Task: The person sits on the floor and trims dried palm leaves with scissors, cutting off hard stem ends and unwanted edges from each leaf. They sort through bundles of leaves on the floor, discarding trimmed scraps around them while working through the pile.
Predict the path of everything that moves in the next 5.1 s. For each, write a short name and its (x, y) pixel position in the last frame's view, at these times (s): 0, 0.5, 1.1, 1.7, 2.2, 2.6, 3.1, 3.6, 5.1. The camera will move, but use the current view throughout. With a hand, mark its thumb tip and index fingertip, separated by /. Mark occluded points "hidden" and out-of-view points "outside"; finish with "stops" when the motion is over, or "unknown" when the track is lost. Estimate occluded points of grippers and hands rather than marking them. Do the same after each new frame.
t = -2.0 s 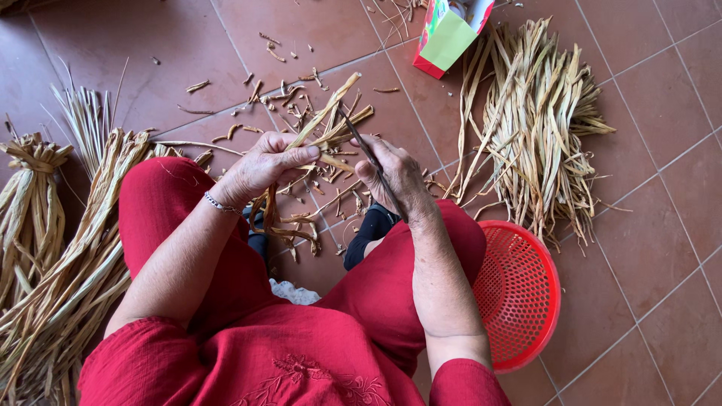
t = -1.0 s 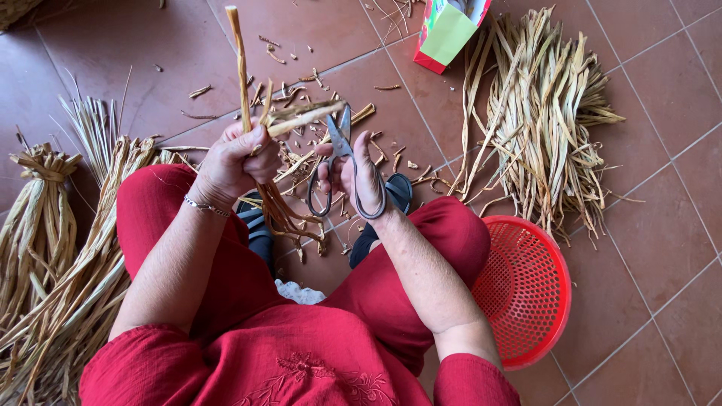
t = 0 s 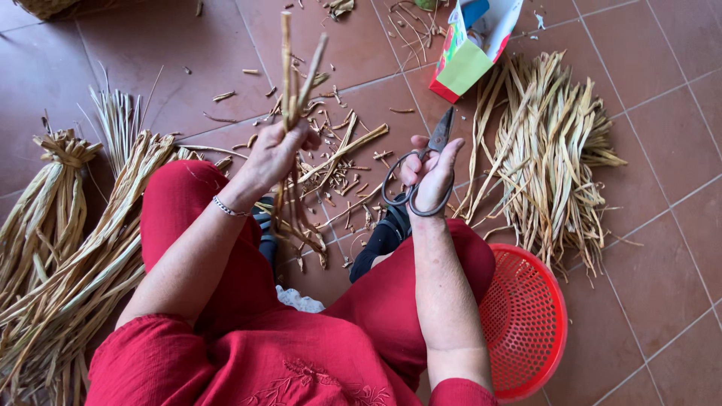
dark metal scissors: (434, 147) (445, 128) (424, 124) (438, 136) (474, 149) (484, 165) (472, 164) (388, 162) (390, 146)
bunch of thin dried leaf strips: (289, 135) (153, 82) (12, 310) hidden hidden hidden hidden hidden hidden
bunch of dried leaf strips with thick ends: (341, 152) (341, 152) (341, 152) (341, 152) (341, 152) (341, 152) (341, 152) (340, 166) (313, 152)
left hand: (306, 122)/(314, 133) (97, 71)/(119, 84) outside outside unknown
right hand: (464, 142)/(416, 143) (473, 120)/(429, 128) (447, 108)/(410, 126) (464, 125)/(421, 138) (505, 152)/(452, 158) (516, 171)/(461, 175) (502, 168)/(451, 172) (390, 151)/(375, 167) (394, 150)/(377, 145)

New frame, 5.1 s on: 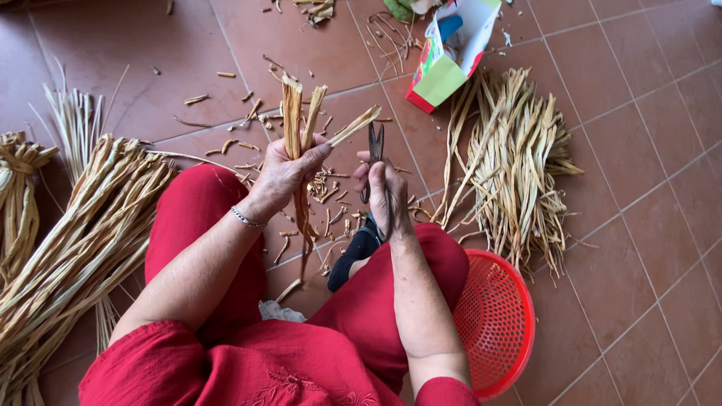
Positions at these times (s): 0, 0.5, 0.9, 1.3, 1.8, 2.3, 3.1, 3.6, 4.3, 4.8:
dark metal scissors: (376, 160) (384, 164) (386, 168) (390, 162) (373, 174) (367, 170) (381, 162) (387, 159) (375, 170) (378, 168)
bunch of dried leaf strips with thick ends: (298, 165) (297, 170) (296, 171) (294, 174) (302, 169) (320, 179) (324, 181) (320, 184) (319, 174) (321, 169)
left hand: (324, 147)/(327, 147) (326, 157)/(325, 159) (326, 157)/(325, 161) (325, 162)/(325, 164) (329, 152)/(328, 138) (348, 172)/(341, 148) (343, 167)/(340, 171) (343, 172)/(341, 175) (341, 173)/(330, 162) (337, 169)/(331, 162)
right hand: (381, 165)/(362, 158) (381, 164)/(373, 163) (382, 168)/(373, 171) (400, 165)/(375, 174) (369, 180)/(360, 165) (364, 171)/(356, 168) (389, 164)/(361, 172) (403, 158)/(376, 176) (374, 170)/(368, 163) (378, 170)/(369, 177)

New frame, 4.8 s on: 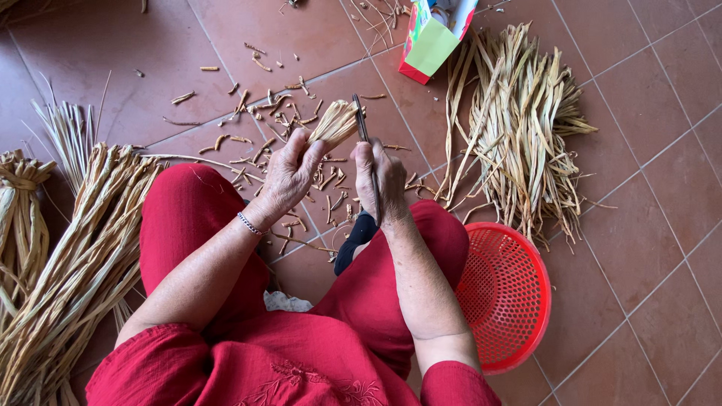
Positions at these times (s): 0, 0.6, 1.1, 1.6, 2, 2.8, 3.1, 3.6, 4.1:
dark metal scissors: (365, 142) (366, 148) (388, 133) (370, 135) (369, 142) (331, 255) (334, 262) (349, 209) (352, 167)
bunch of dried leaf strips with thick ends: (307, 150) (298, 151) (302, 156) (318, 162) (340, 164) (244, 142) (224, 122) (241, 128) (275, 157)
left hand: (324, 148)/(318, 142) (317, 146)/(316, 142) (321, 151)/(319, 149) (322, 150)/(331, 160) (331, 161)/(334, 167) (209, 81)/(229, 87) (176, 61)/(202, 65) (259, 105)/(270, 119) (294, 153)/(300, 168)
right hand: (364, 144)/(358, 153) (362, 146)/(361, 153) (399, 129)/(369, 143) (347, 138)/(346, 146) (346, 149)/(347, 155) (331, 264)/(327, 256) (337, 269)/(335, 260) (328, 216)/(325, 198) (357, 165)/(335, 152)

